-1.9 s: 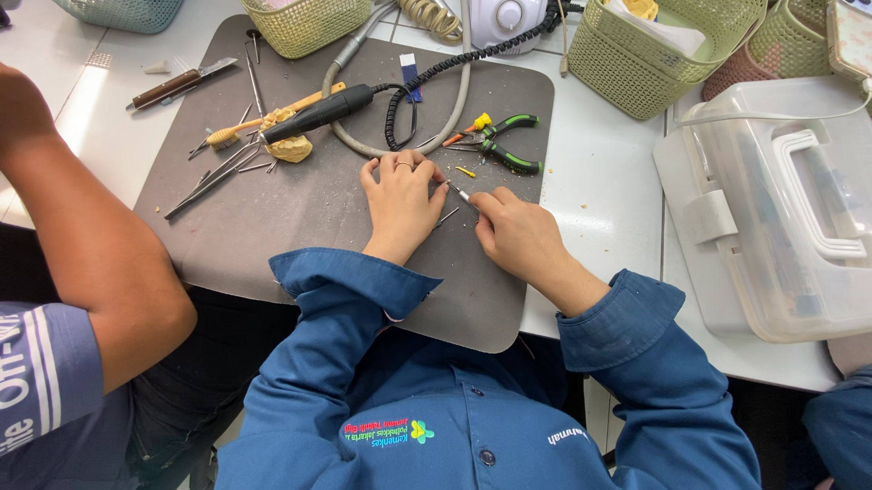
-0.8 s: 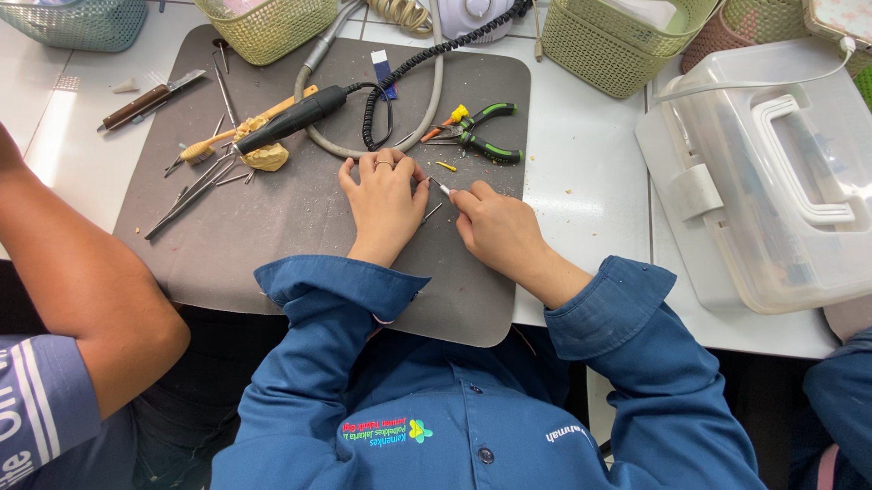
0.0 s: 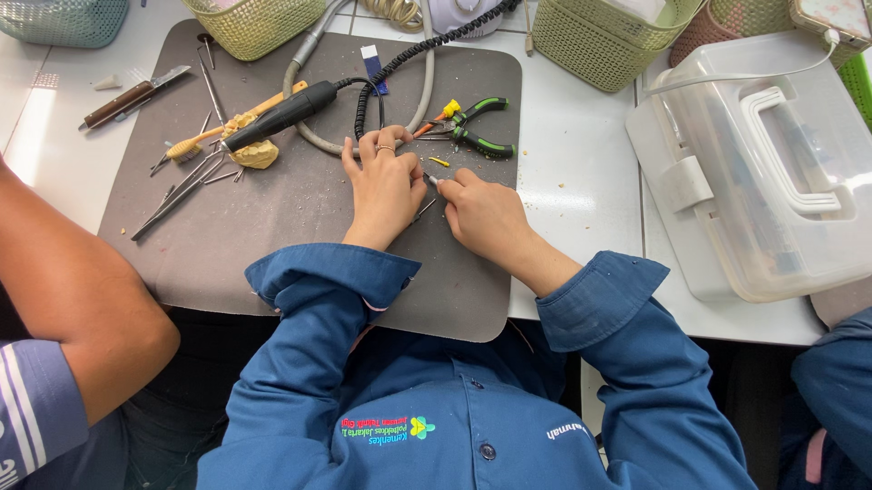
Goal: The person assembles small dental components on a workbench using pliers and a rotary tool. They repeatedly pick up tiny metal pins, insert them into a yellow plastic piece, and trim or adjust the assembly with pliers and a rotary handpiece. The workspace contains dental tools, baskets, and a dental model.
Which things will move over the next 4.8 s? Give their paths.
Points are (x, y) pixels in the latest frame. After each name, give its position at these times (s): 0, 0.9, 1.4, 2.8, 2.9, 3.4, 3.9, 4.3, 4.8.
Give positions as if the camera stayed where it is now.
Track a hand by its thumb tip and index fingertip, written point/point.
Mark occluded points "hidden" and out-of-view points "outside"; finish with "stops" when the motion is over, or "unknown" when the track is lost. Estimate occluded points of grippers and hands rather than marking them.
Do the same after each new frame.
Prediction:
silver craft knife: (435, 181) (468, 132) (486, 129) (472, 173) (466, 175) (458, 171) (458, 171) (456, 175) (451, 173)
small yellow plastic piece: (440, 162) (450, 159) (462, 156) (458, 150) stops
left hand: (417, 182)/(414, 185) (440, 167)/(437, 164) (454, 164)/(451, 161) (426, 165)/(420, 163) (429, 166)/(421, 165) (433, 168)/(424, 166) (434, 167)/(426, 164) (433, 171)/(428, 168) (429, 174)/(429, 175)
right hand: (448, 204)/(441, 189) (453, 171)/(457, 166) (468, 164)/(468, 163) (474, 185)/(470, 162) (476, 188)/(471, 171) (473, 189)/(465, 175) (472, 187)/(464, 176) (468, 189)/(464, 182) (462, 188)/(460, 182)

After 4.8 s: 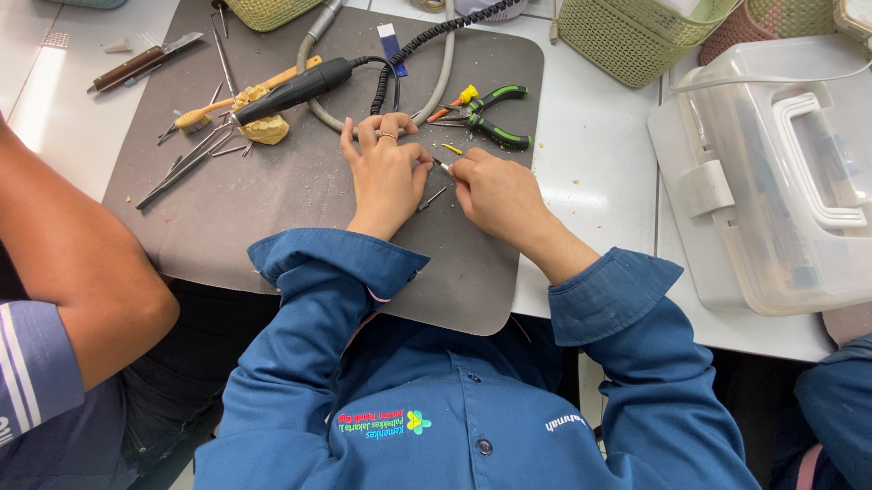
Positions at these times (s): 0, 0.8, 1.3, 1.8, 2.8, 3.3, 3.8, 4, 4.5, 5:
silver craft knife: (447, 167) (460, 152) (469, 138) (466, 130) (467, 133) (464, 136) (472, 132) (469, 140) stops
small yellow plastic piece: (452, 148) (452, 148) (460, 154) (465, 154) (462, 155) (463, 155) (463, 155) (462, 162) stops
tiny metal pin: hidden (431, 151) (456, 155) (461, 156) (458, 158) hidden hidden hidden hidden (457, 167)
left hand: (425, 167)/(424, 168) (428, 160)/(425, 158) (451, 158)/(450, 155) (457, 157)/(452, 155) (458, 161)/(450, 157) (456, 163)/(460, 156) (452, 166)/(453, 144) (452, 172)/(455, 151) (449, 172)/(454, 151) (452, 168)/(450, 161)
right hand: (458, 184)/(456, 178) (469, 169)/(461, 147) (465, 162)/(465, 156) (466, 158)/(468, 155) (470, 164)/(469, 160) (467, 169)/(466, 162) (472, 167)/(472, 156) (471, 176)/(469, 165) stops

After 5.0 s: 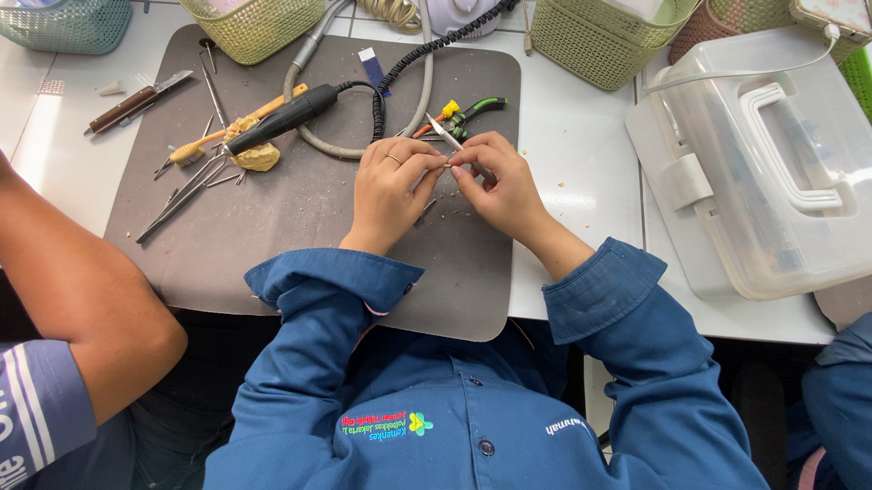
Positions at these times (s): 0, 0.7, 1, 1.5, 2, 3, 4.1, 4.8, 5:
silver craft knife: (451, 140) (449, 140) (454, 142) (448, 141) (449, 138) (446, 150) (461, 140) (470, 129) (473, 130)
left hand: (439, 169)/(437, 162) (440, 168)/(444, 164) (446, 171)/(439, 170) (442, 168)/(440, 168) (437, 164)/(435, 166) (446, 156)/(441, 160) (457, 159)/(446, 168) (466, 164)/(459, 161) (464, 171)/(462, 164)
right hand: (453, 172)/(453, 165) (459, 172)/(455, 171) (456, 177)/(457, 171) (457, 168)/(459, 162) (447, 174)/(447, 156) (457, 173)/(467, 171) (468, 167)/(469, 157) (471, 165)/(477, 159) (471, 168)/(472, 168)

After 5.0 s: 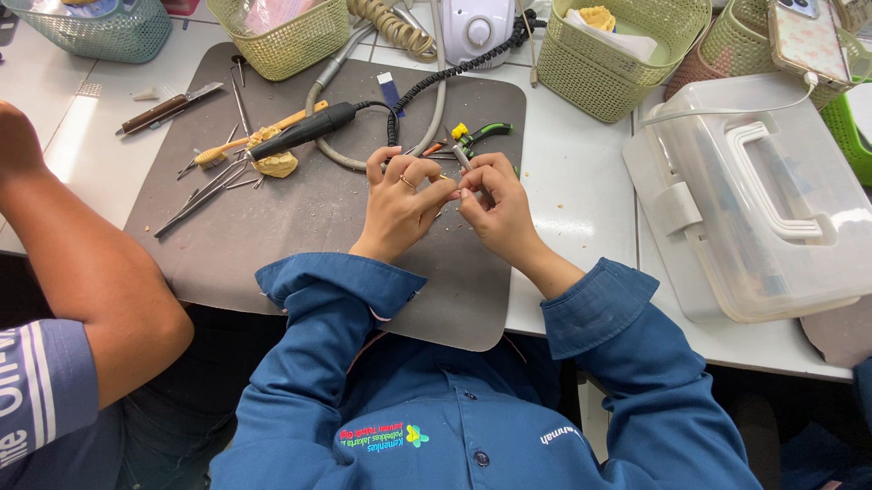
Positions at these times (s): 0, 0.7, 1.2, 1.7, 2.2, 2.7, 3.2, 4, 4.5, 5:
silver craft knife: (463, 159) (466, 154) (471, 154) (453, 192) (442, 199) (441, 205) stops
left hand: (453, 195)/(452, 189) (430, 174)/(430, 176) (429, 185)/(429, 180) (425, 194)/(417, 190) (423, 195)/(416, 192) (422, 198)/(415, 195) stops
right hand: (460, 194)/(462, 193) (467, 187)/(457, 180) (474, 183)/(464, 176) (466, 206)/(456, 192) (458, 216)/(450, 204) (453, 234)/(444, 213) stops

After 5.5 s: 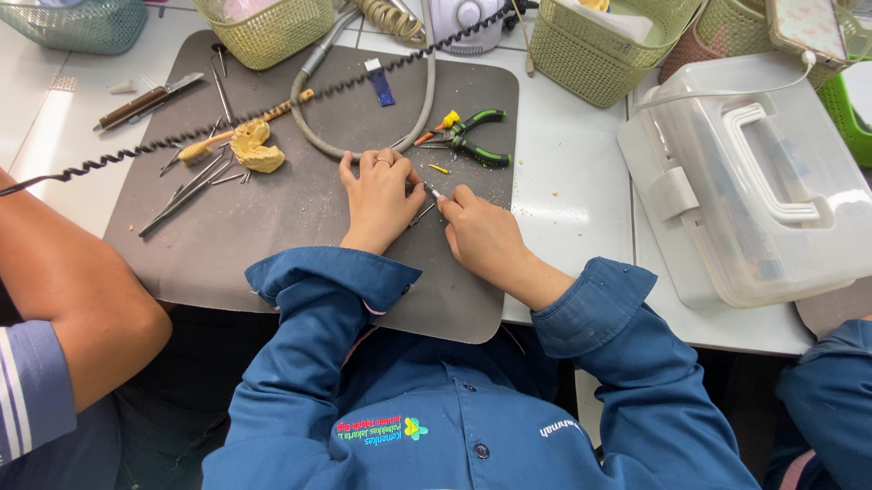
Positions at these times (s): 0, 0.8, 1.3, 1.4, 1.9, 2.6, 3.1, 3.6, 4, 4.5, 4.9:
silver craft knife: (437, 195) (436, 197) (426, 194) (425, 194) (440, 163) (440, 159) (441, 149) (447, 150) (449, 148) (438, 191) (422, 189)
left hand: (419, 187)/(411, 185) (419, 190)/(413, 189) (414, 194)/(410, 195) (413, 194)/(408, 195) (422, 183)/(414, 178) (433, 188)/(430, 180) (436, 178)/(431, 175) (422, 170)/(414, 172) (415, 172)/(408, 164) (402, 183)/(393, 184) (401, 184)/(395, 185)
right hand: (450, 224)/(440, 203) (448, 222)/(440, 207) (440, 215)/(432, 205) (438, 216)/(430, 206) (451, 185)/(440, 174) (443, 181)/(445, 181) (445, 179)/(445, 177) (448, 176)/(444, 173) (458, 179)/(445, 169) (444, 205)/(435, 184) (439, 212)/(429, 196)

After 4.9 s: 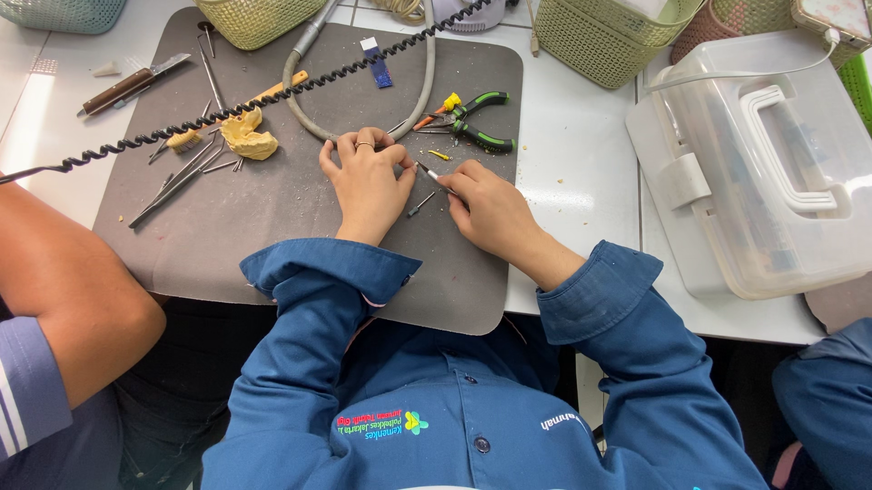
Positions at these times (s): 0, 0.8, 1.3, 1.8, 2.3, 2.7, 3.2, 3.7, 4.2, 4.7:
silver craft knife: (435, 176) (441, 170) (439, 177) (438, 181) (437, 183) (438, 181) (432, 175) (428, 173) (452, 134) (457, 147)
tiny metal pin: hidden (420, 164) (422, 167) hidden hidden hidden hidden hidden (439, 158) hidden
left hand: (412, 170)/(406, 171) (418, 170)/(410, 170) (418, 173)/(411, 173) (419, 174)/(410, 173) (420, 176)/(413, 175) (421, 176)/(415, 175) (420, 178)/(414, 178) (417, 174)/(409, 177) (433, 163)/(428, 158) (439, 167)/(436, 160)
right hand: (452, 198)/(441, 183) (458, 193)/(449, 180) (456, 200)/(447, 186) (453, 204)/(444, 190) (447, 212)/(442, 194) (451, 205)/(442, 193) (445, 197)/(438, 189) (440, 188)/(437, 186) (453, 163)/(447, 152) (450, 161)/(454, 162)

